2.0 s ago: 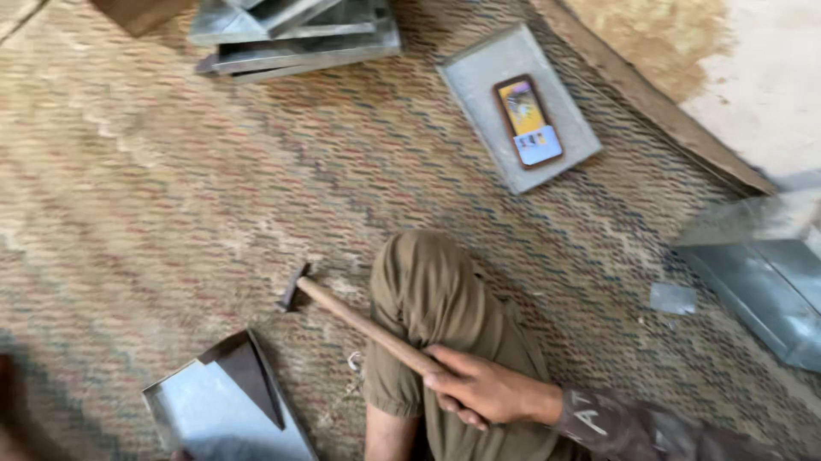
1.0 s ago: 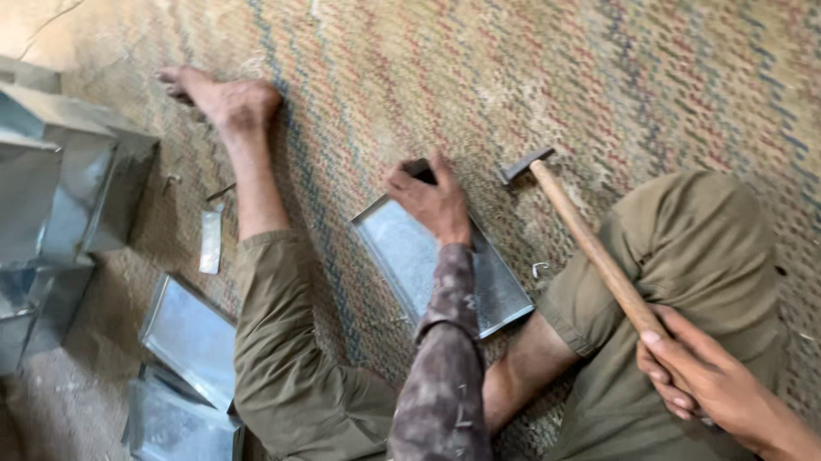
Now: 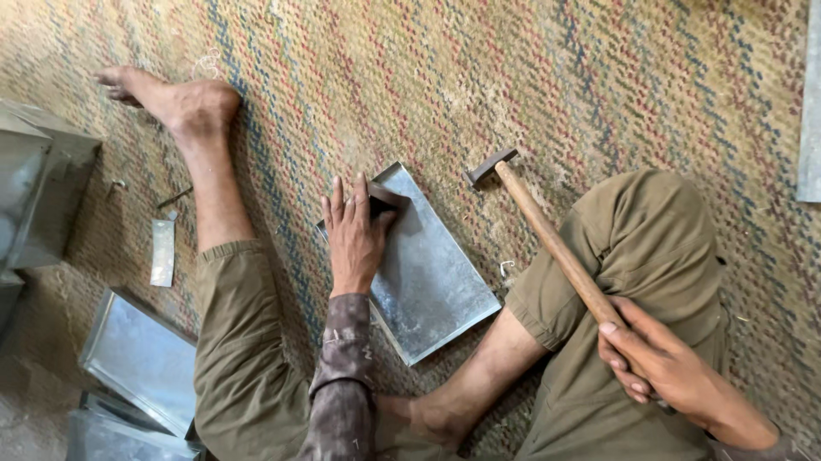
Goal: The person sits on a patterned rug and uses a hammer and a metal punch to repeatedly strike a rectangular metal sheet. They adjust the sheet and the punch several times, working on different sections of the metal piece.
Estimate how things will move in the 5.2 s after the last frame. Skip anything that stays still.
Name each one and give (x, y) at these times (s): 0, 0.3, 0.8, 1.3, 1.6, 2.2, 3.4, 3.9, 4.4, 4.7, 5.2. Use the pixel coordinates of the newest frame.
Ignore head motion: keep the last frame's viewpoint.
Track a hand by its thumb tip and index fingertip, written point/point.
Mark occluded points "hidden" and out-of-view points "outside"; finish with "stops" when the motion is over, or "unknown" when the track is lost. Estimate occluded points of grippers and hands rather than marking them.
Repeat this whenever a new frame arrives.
wooden-handled hammer: (559, 250) (557, 252) (538, 256) (501, 216) (488, 223) (477, 223) (474, 226) (480, 230) (481, 236) (477, 230) (475, 227)
dark wedge-shaped metal punch: (381, 205) (388, 207) (399, 187) (397, 190) (399, 189) (399, 187) (399, 187) (405, 184) (399, 188) stops
left hand: (197, 84)/(131, 64) (148, 44)/(148, 50) (132, 72)/(131, 27) (167, 57)/(179, 57) (125, 51)/(181, 49) (109, 73)/(176, 64) (117, 68)/(172, 59) (129, 15)/(193, 3) (127, 36)/(179, 21) (132, 33)/(168, 21) (143, 27)/(155, 23)
right hand: (608, 327)/(600, 329) (605, 334)/(599, 334) (584, 339)/(573, 309) (550, 282)/(545, 258) (538, 284)/(533, 262) (527, 281)/(525, 255) (526, 285)/(514, 276) (528, 295)/(526, 275) (538, 297)/(525, 286) (529, 294)/(521, 291) (523, 291)/(519, 279)

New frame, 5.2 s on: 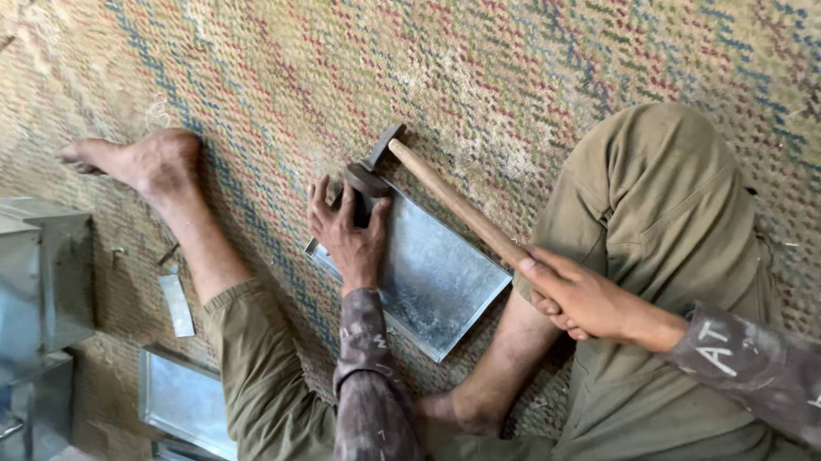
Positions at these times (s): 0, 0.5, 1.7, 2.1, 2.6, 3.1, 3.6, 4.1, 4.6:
wooden-handled hammer: (462, 207) (495, 211) (510, 254) (491, 246) (517, 255) (561, 259) (538, 285) (563, 211) (532, 279)
dark wedge-shaped metal punch: (362, 195) (382, 211) (422, 231) (414, 228) (415, 244) (420, 250) (438, 267) (416, 241) (422, 250)
left hand: (56, 99)/(76, 88) (46, 150)/(100, 117) (409, 219)/(371, 196) (430, 232)/(404, 210) (433, 251)/(400, 220) (439, 258)/(408, 232) (493, 312)/(429, 255) (463, 279)/(410, 231) (459, 277)/(419, 238)
right hand: (526, 265)/(523, 249) (563, 279)/(554, 262) (565, 323)/(554, 327) (541, 313)/(527, 289) (594, 324)/(576, 291) (618, 349)/(597, 312) (607, 363)/(584, 330) (615, 321)/(597, 277) (609, 351)/(587, 314)

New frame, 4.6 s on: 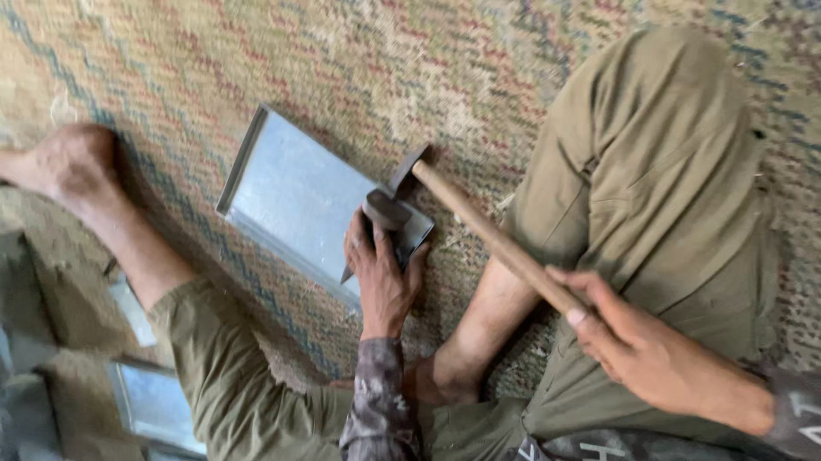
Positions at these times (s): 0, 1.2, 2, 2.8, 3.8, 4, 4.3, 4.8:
wooden-handled hammer: (498, 241) (525, 267) (532, 262) (576, 260) (555, 188) (553, 184) (549, 181) (362, 118)
dark wedge-shaped metal punch: (381, 223) (400, 238) (404, 229) (381, 214) (409, 256) (445, 271) (429, 274) (404, 286)
shallow galvanized metal tray: (323, 211) (323, 211) (323, 211) (323, 211) (323, 211) (323, 211) (323, 211) (305, 210)
left hand: (424, 246)/(375, 211) (418, 248)/(398, 222) (428, 239)/(386, 209) (410, 216)/(360, 186) (446, 264)/(387, 214) (475, 279)/(424, 236) (462, 277)/(414, 231) (381, 177)/(283, 119)
right hand: (579, 306)/(557, 270) (608, 337)/(594, 313) (601, 346)/(586, 314) (650, 364)/(637, 309) (593, 229)/(587, 194) (592, 221)/(586, 190) (587, 231)/(586, 197) (429, 178)/(420, 128)

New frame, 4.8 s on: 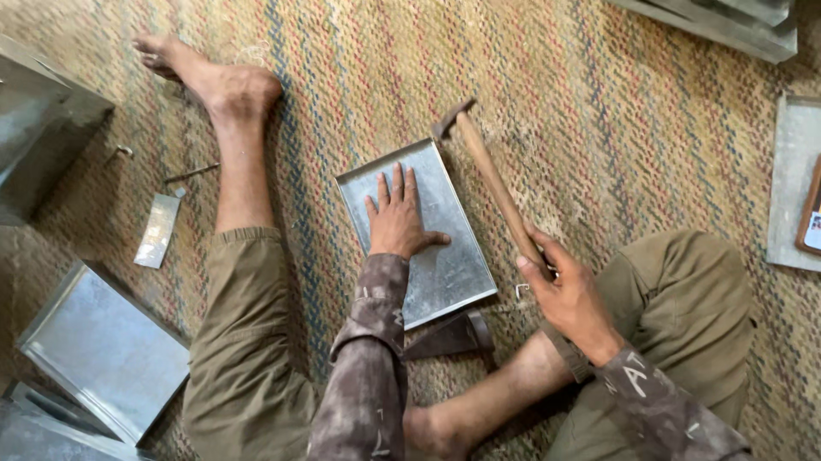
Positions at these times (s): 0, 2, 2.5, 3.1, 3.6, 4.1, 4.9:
wooden-handled hammer: (503, 199) hidden (503, 208) (542, 206) (540, 148) stops
shallow galvanized metal tray: (417, 234) (401, 232) (125, 323) hidden hidden hidden hidden
shallow galvanized metal tray: hidden hidden hidden hidden outside outside (481, 204)
left hand: (450, 245)/(406, 167) (349, 227)/(337, 207) (53, 382)/(33, 372) (126, 57)/(136, 57) outside/(191, 23) (186, 4)/(198, 19) (360, 269)/(338, 250)

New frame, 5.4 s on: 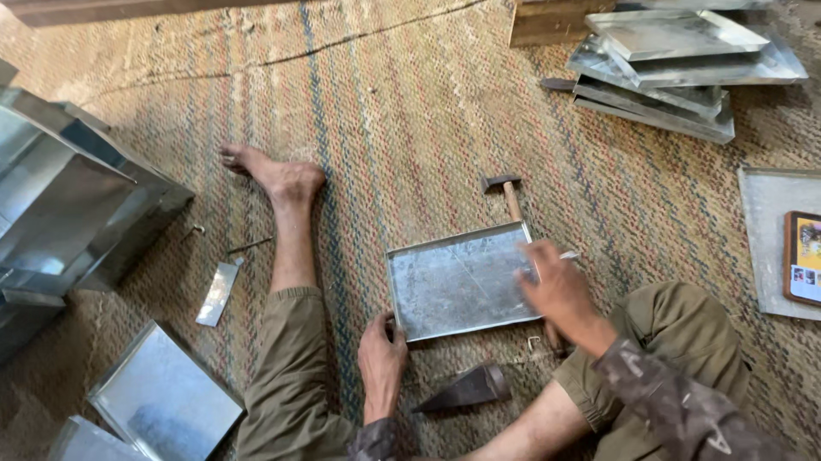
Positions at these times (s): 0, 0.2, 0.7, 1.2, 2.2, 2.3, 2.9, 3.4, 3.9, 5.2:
wooden-handled hammer: (521, 230) (521, 230) (545, 247) (567, 257) (649, 228) (648, 228) (639, 265) (618, 301) (601, 341) (596, 333)
shallow galvanized metal tray: (464, 282) (462, 287) (442, 293) (444, 290) (445, 295) (445, 297) (442, 299) (439, 300) (438, 302) (428, 272)
left hand: (398, 327)/(390, 316) (391, 338)/(382, 328) (381, 340)/(366, 323) (401, 321)/(376, 296) (485, 322)/(450, 252) (484, 324)/(448, 253) (478, 326)/(442, 257) (477, 325)/(439, 257) (476, 323)/(438, 255) (379, 289)/(369, 288)
right hand: (513, 284)/(513, 260) (522, 269)/(522, 244) (525, 277)/(538, 235) (567, 304)/(556, 292) (575, 337)/(579, 311) (577, 340)/(580, 312) (588, 369)/(586, 338) (591, 401)/(586, 372) (595, 440)/(590, 413) (585, 414)/(578, 386)

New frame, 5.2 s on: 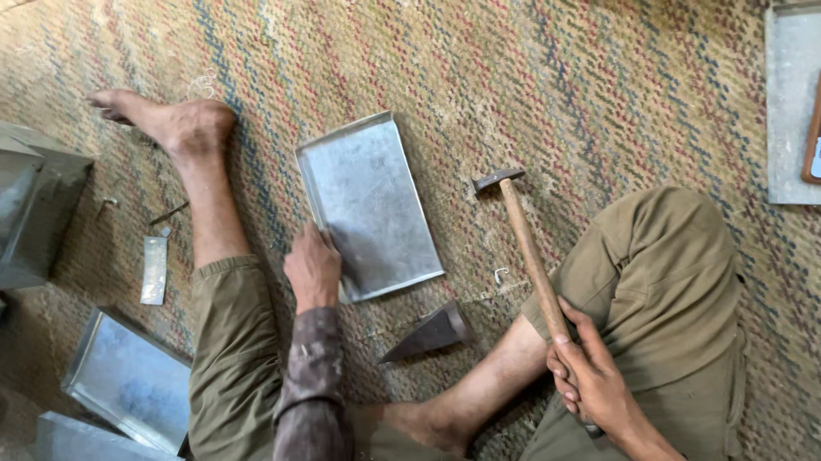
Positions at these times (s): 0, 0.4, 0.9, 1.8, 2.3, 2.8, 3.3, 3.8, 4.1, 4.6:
wooden-handled hammer: (541, 284) (540, 279) (538, 281) (536, 285) (533, 287) (517, 257) (483, 208) (538, 180) (599, 148) (461, 211)
dark wedge-shaped metal punch: (431, 333) (431, 333) (448, 332) (405, 256) (368, 180) (366, 181) (378, 189) (380, 187) (374, 193) (367, 196)
shallow galvanized metal tray: (371, 207) (377, 241) (403, 236) stops
left hand: (326, 232)/(315, 232) (347, 272)/(329, 274) (460, 349)/(441, 297) (427, 269)/(397, 224) (338, 145)/(264, 96) (258, 95)/(204, 66) (397, 195)/(366, 165) (292, 101)/(259, 88) (179, 78)/(150, 83) (155, 68)/(125, 93)
right hand: (558, 336)/(553, 305) (557, 335)/(552, 304) (552, 339)/(550, 302) (547, 349)/(548, 310) (544, 361)/(551, 320) (546, 337)/(547, 298) (502, 276)/(497, 254) (533, 242)/(530, 222) (568, 206)/(563, 194) (504, 260)/(499, 238)

